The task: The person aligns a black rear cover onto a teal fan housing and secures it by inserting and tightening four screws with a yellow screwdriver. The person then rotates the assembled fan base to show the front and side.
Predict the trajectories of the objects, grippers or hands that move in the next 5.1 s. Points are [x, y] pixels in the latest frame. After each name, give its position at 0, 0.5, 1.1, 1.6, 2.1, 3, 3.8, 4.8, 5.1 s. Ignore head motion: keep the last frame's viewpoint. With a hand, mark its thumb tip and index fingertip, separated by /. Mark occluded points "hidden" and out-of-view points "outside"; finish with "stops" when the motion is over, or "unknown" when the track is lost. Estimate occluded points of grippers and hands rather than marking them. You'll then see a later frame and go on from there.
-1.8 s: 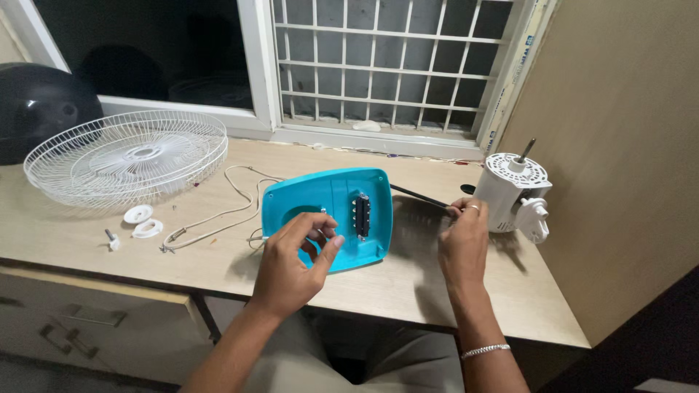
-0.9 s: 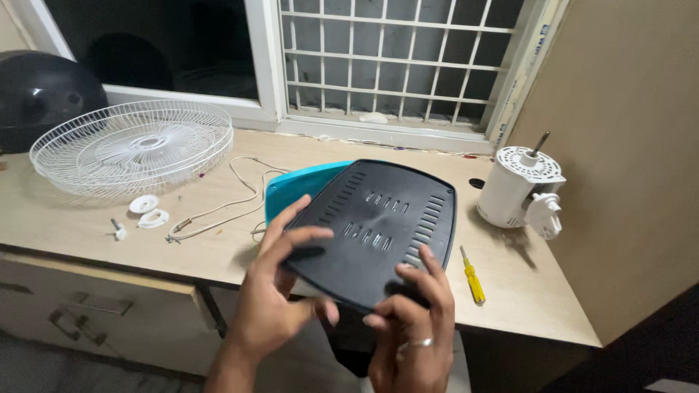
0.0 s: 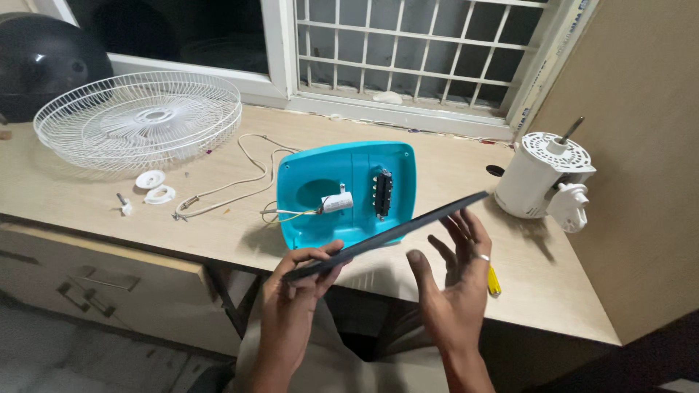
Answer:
black rear cover: [384, 237] [367, 219] [388, 202] [382, 197] [393, 190] [398, 191] [395, 203] [387, 199] [384, 199]
teal fan housing: [345, 196] [345, 196] [345, 196] [312, 192] [316, 194] [321, 198] [323, 197] [368, 196] [373, 194]
left hand: [313, 266]/[325, 256] [305, 260]/[329, 246] [249, 207]/[250, 205] [299, 230]/[274, 190] [301, 228]/[274, 197] [301, 204]/[297, 181] [316, 199]/[315, 181] [315, 202]/[315, 185] [314, 201]/[316, 187]
right hand: [409, 253]/[465, 212] [409, 219]/[438, 190] [437, 211]/[442, 200] [434, 213]/[438, 203] [444, 213]/[448, 204] [449, 214]/[451, 206] [462, 198]/[463, 186] [459, 197]/[457, 187] [452, 198]/[454, 190]

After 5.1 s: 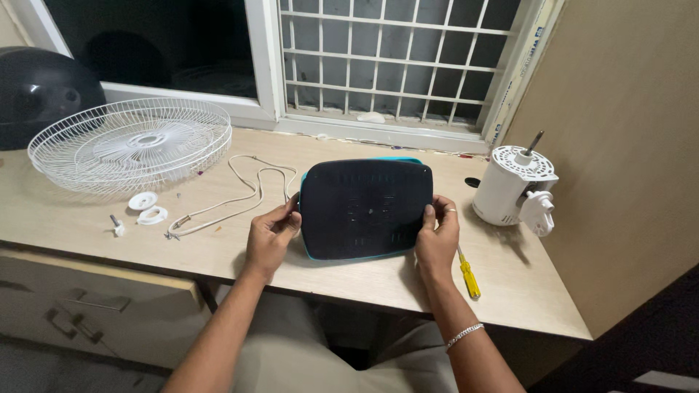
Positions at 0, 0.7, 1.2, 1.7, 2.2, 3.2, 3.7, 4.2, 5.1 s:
black rear cover: [366, 209] [361, 210] [364, 211] [369, 218] [331, 152] [383, 203] [372, 207] [368, 208] [353, 212]
teal fan housing: [355, 204] [362, 161] [365, 162] [349, 165] [349, 165] [314, 205] [364, 203] [362, 200] [352, 201]
left hand: [301, 212]/[303, 200] [315, 224]/[306, 197] [302, 211]/[305, 199] [314, 194]/[294, 153] [286, 168]/[275, 148] [313, 218]/[311, 195] [320, 219]/[305, 184] [320, 220]/[308, 180] [300, 207]/[292, 174]
right hand: [428, 205]/[429, 199] [422, 204]/[426, 199] [427, 203]/[430, 195] [421, 202]/[443, 188] [406, 216]/[435, 168] [431, 202]/[452, 183] [419, 204]/[438, 185] [407, 206]/[428, 186] [411, 204]/[423, 181]

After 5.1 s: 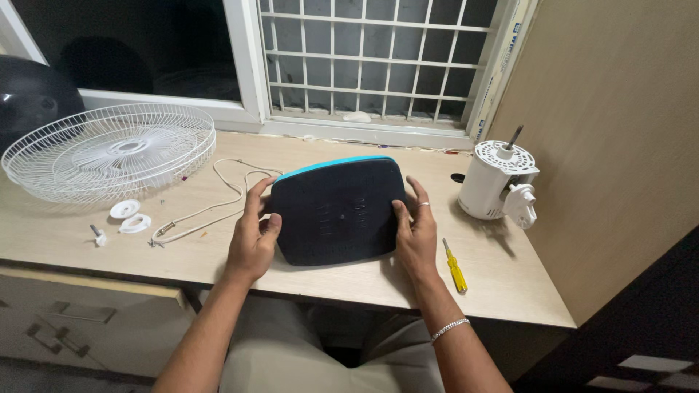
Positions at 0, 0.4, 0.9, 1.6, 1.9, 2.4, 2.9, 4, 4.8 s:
left hand: [282, 210]/[273, 178] [273, 213]/[267, 177] [289, 212]/[261, 178] [285, 208]/[260, 175] [338, 192]/[320, 151] [390, 177]/[376, 165] [399, 169]/[379, 160] [136, 237]/[138, 224] [172, 207]/[175, 203]
right hand: [395, 203]/[407, 180] [393, 204]/[391, 191] [385, 208]/[386, 196] [385, 213]/[374, 202] [380, 216]/[375, 202] [383, 213]/[377, 200] [380, 217]/[381, 211] [294, 259]/[301, 263] [306, 257]/[310, 266]

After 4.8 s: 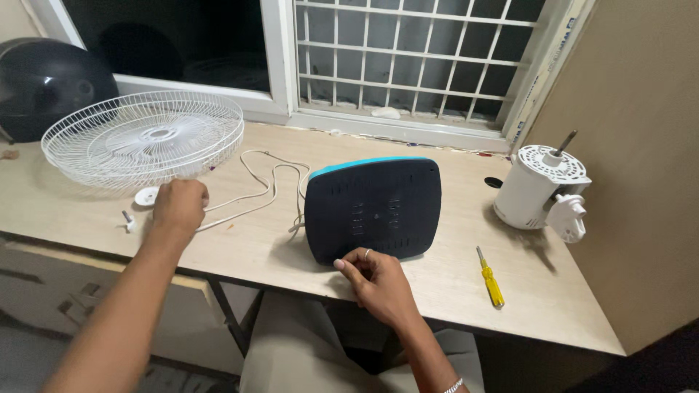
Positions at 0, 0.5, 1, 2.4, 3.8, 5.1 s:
teal fan housing: [362, 202] [362, 202] [362, 202] [333, 176] stops
yellow screwdriver: [490, 281] [490, 281] [490, 281] [490, 281] [490, 281] [484, 266]
small metal screw: hidden [307, 238] [338, 276] [329, 272] stops
left hand: [201, 199]/[205, 196] [302, 234]/[306, 236] [332, 273]/[335, 269] [325, 256]/[301, 250] [326, 256]/[303, 265] [341, 280]/[330, 263]
right hand: [336, 262]/[339, 272] [341, 266]/[342, 261] [343, 274]/[340, 271] [334, 272]/[337, 270] [331, 272]/[337, 267] [456, 265]/[483, 252]

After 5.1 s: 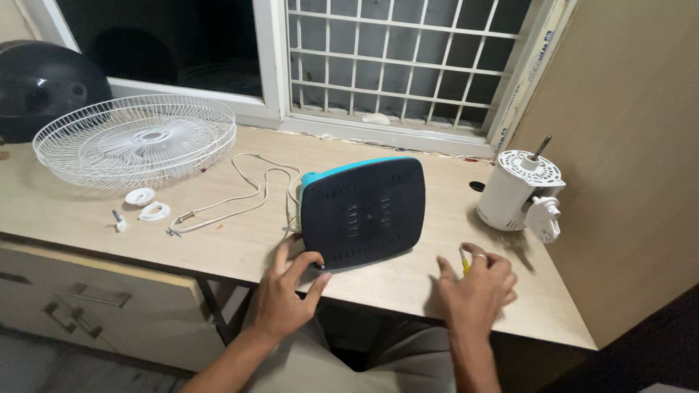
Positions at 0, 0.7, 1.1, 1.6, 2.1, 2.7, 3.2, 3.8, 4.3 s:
black rear cover: [364, 214] [377, 201] stops
yellow screwdriver: [466, 264] [402, 270] [371, 272] [370, 273] [364, 271] [365, 270] [366, 270] [369, 271] [373, 270]
small metal screw: [321, 266] [336, 250] stops
left hand: [329, 276]/[319, 260] [336, 257]/[334, 243] [338, 258]/[338, 247] [338, 255]/[338, 245] [337, 258]/[339, 248] [336, 257]/[339, 246] [337, 256]/[340, 246] [333, 254]/[339, 244] [332, 253]/[315, 224]
right hand: [439, 262]/[465, 250] [397, 266]/[399, 257] [361, 267]/[362, 259] [358, 266]/[358, 262] [354, 271]/[358, 256] [350, 264]/[361, 263] [349, 263]/[359, 261] [356, 268]/[363, 260] [362, 260]/[365, 264]

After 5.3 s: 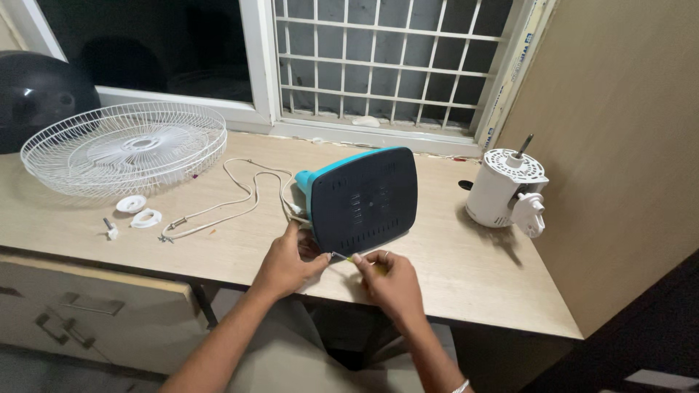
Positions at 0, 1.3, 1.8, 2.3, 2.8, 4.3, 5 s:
left hand: [328, 255]/[312, 225] [331, 257]/[318, 239] [330, 259]/[317, 240] [333, 260]/[317, 238] [330, 259]/[320, 242] [335, 252]/[325, 243] [337, 253]/[327, 242]
right hand: [355, 257]/[358, 268] [363, 266]/[364, 265] [357, 279]/[367, 264] [355, 278]/[359, 270] [356, 275]/[359, 266] [358, 270]/[367, 270] [357, 267]/[363, 270]

